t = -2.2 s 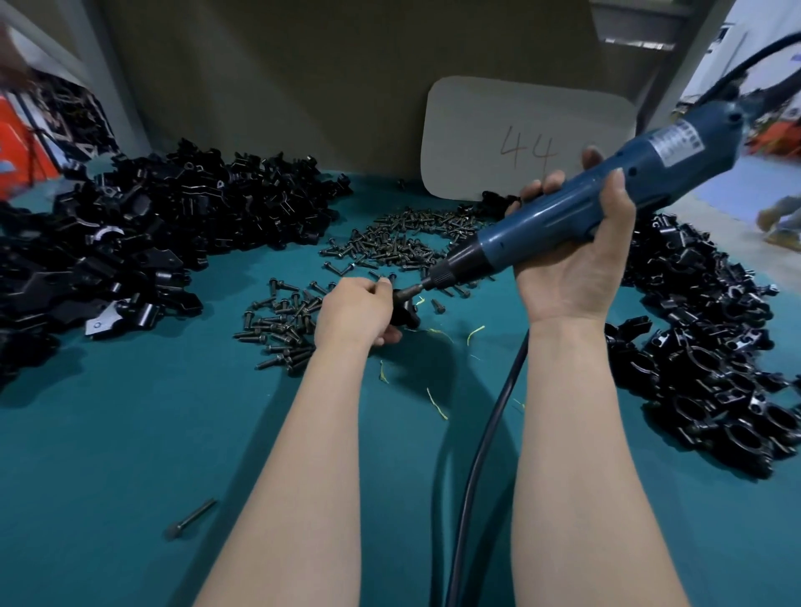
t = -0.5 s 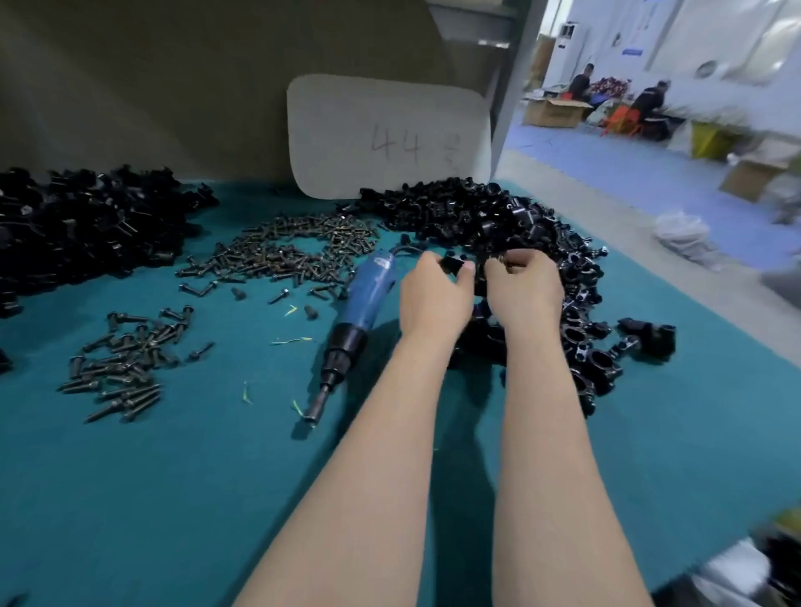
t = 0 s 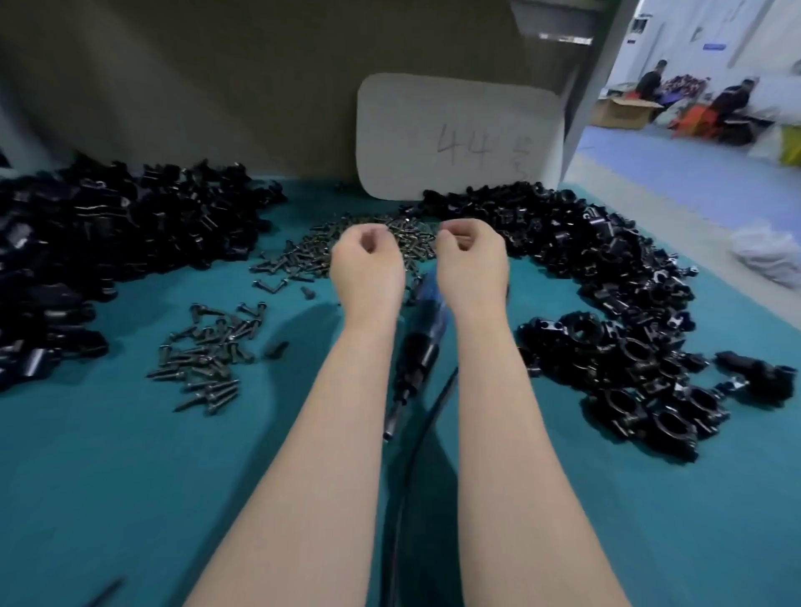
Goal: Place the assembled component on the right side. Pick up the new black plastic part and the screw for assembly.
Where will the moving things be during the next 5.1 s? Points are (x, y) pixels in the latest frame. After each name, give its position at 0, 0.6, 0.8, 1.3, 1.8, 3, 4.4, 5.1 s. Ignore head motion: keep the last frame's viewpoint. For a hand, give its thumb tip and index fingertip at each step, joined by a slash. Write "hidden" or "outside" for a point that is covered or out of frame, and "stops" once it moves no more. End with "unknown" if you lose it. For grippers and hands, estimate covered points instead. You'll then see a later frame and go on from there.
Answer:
black plastic clamp body: hidden hidden (284, 203) (413, 208) (408, 216) (306, 271) (324, 269) (292, 277)
black plastic clamp half: hidden hidden hidden hidden hidden (360, 249) (340, 260) hidden
left hand: (376, 227)/(389, 226) (170, 232)/(169, 225) (286, 207)/(274, 196) (422, 212)/(405, 194) (418, 222)/(416, 215) (317, 278)/(319, 254) (348, 285)/(327, 246) (311, 272)/(312, 272)
right hand: (448, 230)/(437, 225) (236, 220)/(230, 220) (303, 192)/(287, 180) (463, 256)/(462, 242) (467, 238)/(472, 233) (363, 251)/(363, 235) (336, 272)/(342, 250) (371, 310)/(368, 308)

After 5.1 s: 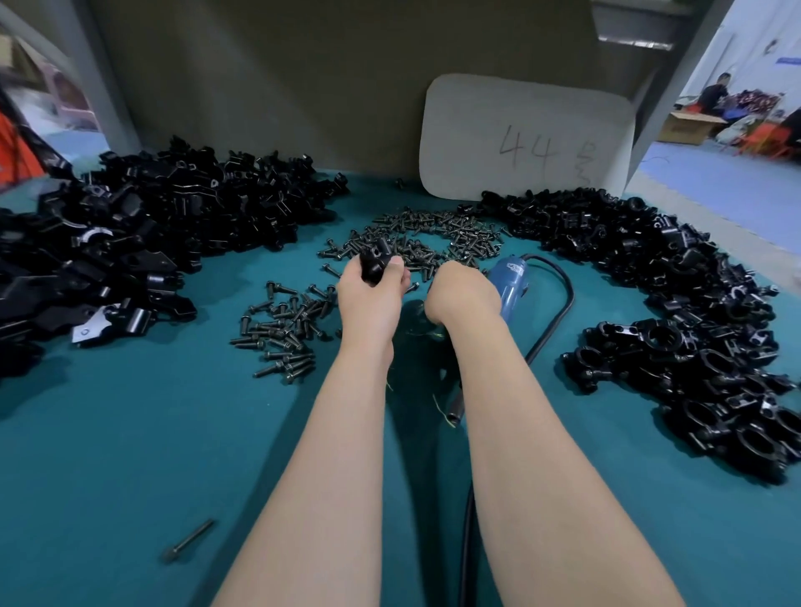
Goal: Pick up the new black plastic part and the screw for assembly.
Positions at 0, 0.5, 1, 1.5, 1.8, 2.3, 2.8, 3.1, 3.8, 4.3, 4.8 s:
black plastic clamp body: (374, 263) (387, 272) (409, 278) (402, 275) (401, 275) (398, 275) (398, 274) (395, 277) (379, 275) (389, 270) (379, 269)
metal screw: hidden hidden hidden (407, 255) (402, 259) (397, 260) (396, 258) (393, 261) (372, 254) (383, 250) (386, 250)
metal screw: hidden hidden hidden hidden hidden hidden hidden hidden hidden (427, 263) (409, 283)
left hand: (392, 259)/(394, 259) (403, 258)/(394, 263) (430, 267)/(410, 284) (422, 262)/(414, 281) (420, 261)/(404, 274) (411, 262)/(399, 276) (410, 259)/(400, 273) (403, 263)/(390, 279) (386, 265)/(382, 269) (399, 259)/(394, 264) (400, 259)/(400, 261)
right hand: (443, 303)/(443, 300) (442, 243)/(443, 231) (431, 249)/(430, 237) (413, 248)/(408, 247) (411, 249)/(410, 247) (406, 250)/(402, 248) (407, 243)/(406, 246) (407, 250)/(408, 249) (434, 302)/(433, 293) (433, 247)/(429, 246) (415, 275)/(420, 272)

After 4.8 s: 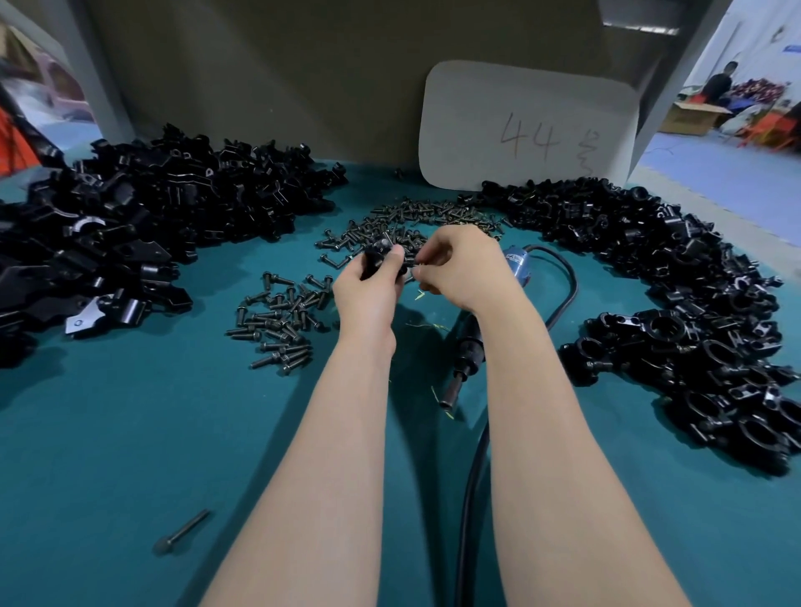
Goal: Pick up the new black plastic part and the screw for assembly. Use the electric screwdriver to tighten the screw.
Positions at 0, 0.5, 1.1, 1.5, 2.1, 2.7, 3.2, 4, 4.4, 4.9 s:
blue electric screwdriver: (469, 338) (469, 338) (469, 338) (469, 338) (469, 338) (469, 338) (469, 338) (469, 338) (486, 308) (515, 250)
left hand: (398, 249)/(398, 251) (391, 246)/(389, 249) (389, 243)/(376, 243) (394, 245)/(388, 249) (392, 246)/(388, 248) (389, 245)/(382, 255) (387, 250)/(365, 238) (400, 255)/(390, 255) (396, 249)/(392, 251) (386, 233)/(392, 238)
right hand: (414, 266)/(418, 262) (409, 263)/(403, 276) (408, 263)/(404, 260) (411, 263)/(406, 271) (404, 250)/(406, 278) (404, 267)/(401, 270) (400, 245)/(401, 249) (404, 242)/(410, 249) (484, 264)/(540, 258) (529, 229)/(526, 230)

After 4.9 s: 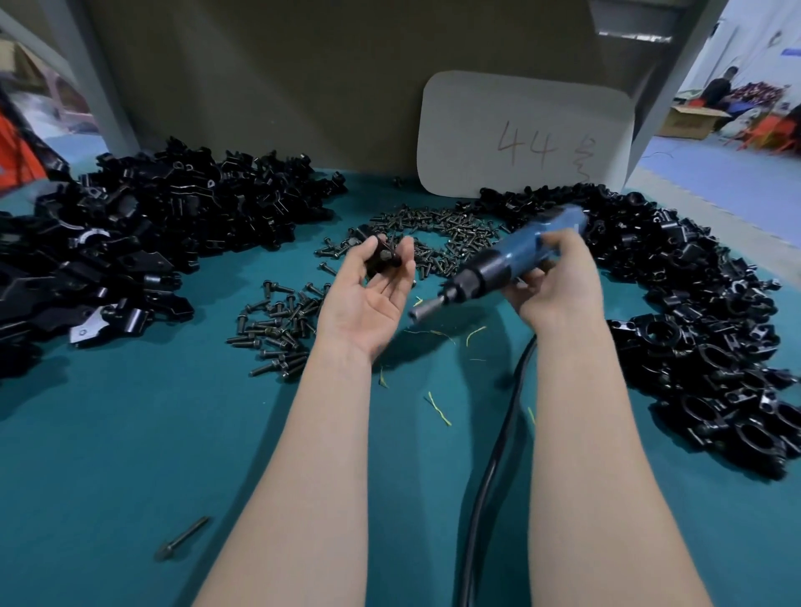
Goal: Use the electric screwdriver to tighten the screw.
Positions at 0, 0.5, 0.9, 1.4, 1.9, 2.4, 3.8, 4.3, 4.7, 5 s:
blue electric screwdriver: (511, 257) (518, 252) (519, 247) (517, 244) (522, 245) (531, 258) (530, 239) (528, 235) (528, 223) (528, 212)
black plastic clamp body: (380, 255) (374, 250) (378, 254) (377, 254) (357, 270) (366, 276) (358, 278) (362, 281) stops
left hand: (383, 242)/(389, 246) (377, 235)/(387, 231) (391, 240)/(394, 228) (397, 236)/(396, 229) (381, 254)/(371, 274) (386, 264)/(366, 284) (378, 267)/(362, 286) (379, 271)/(362, 286) stops
right hand: (524, 236)/(522, 237) (574, 209)/(547, 223) (578, 205)/(547, 220) (580, 203)/(543, 217) (586, 200)/(553, 215) (586, 214)/(561, 239) (562, 201)/(553, 219) (560, 196)/(554, 214) unknown

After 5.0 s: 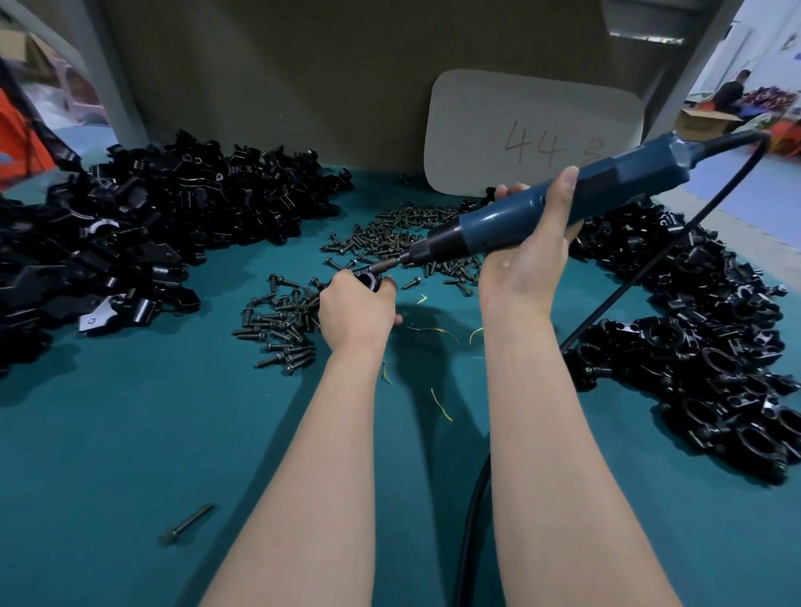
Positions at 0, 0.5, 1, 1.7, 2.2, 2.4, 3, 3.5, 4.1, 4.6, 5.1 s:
blue electric screwdriver: (536, 210) (563, 208) (565, 207) (580, 192) (578, 209) (573, 208) (542, 190) (528, 190) (530, 191) (561, 198) (490, 299)
black plastic clamp body: (367, 280) (389, 291) (392, 299) (379, 292) (368, 268) (371, 264) (340, 262) (334, 262) (339, 263) (373, 282) (408, 234)
left hand: (383, 272)/(372, 284) (407, 296)/(390, 311) (407, 309)/(387, 321) (395, 297)/(375, 318) (376, 251)/(380, 265) (379, 250)/(381, 264) (352, 240)/(358, 256) (343, 240)/(350, 259) (348, 244)/(352, 259) (385, 278)/(376, 296) (425, 236)/(415, 216)
right hand: (558, 176)/(554, 176) (581, 173)/(566, 168) (585, 159)/(573, 160) (598, 141)/(582, 140) (604, 164)/(604, 185) (595, 164)/(598, 182) (541, 158)/(568, 170) (519, 161)/(551, 168) (517, 161)/(548, 166) (575, 158)/(560, 151) (471, 277)/(492, 248)

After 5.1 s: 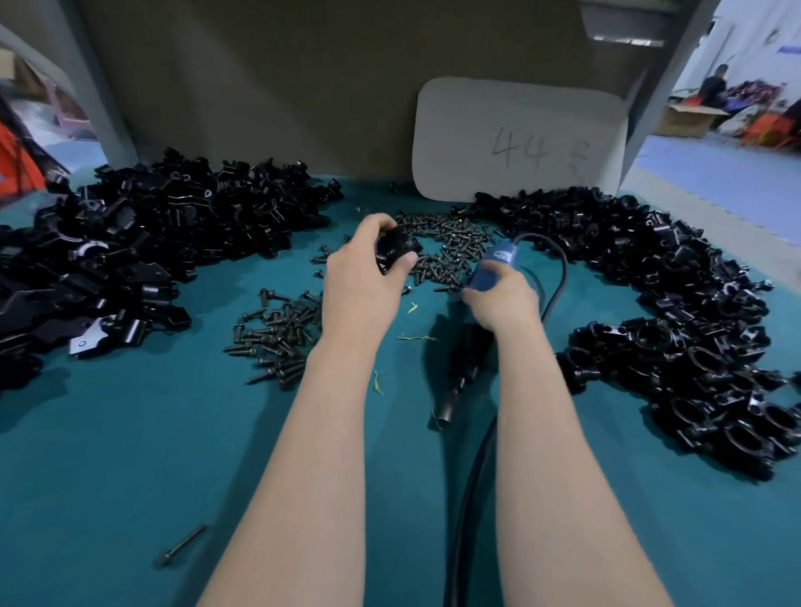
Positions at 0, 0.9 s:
blue electric screwdriver: (481, 307) (481, 325)
black plastic clamp body: (396, 247) (652, 346)
left hand: (413, 248)/(402, 229) (659, 366)/(653, 339)
right hand: (461, 285)/(481, 255) (731, 294)/(718, 274)

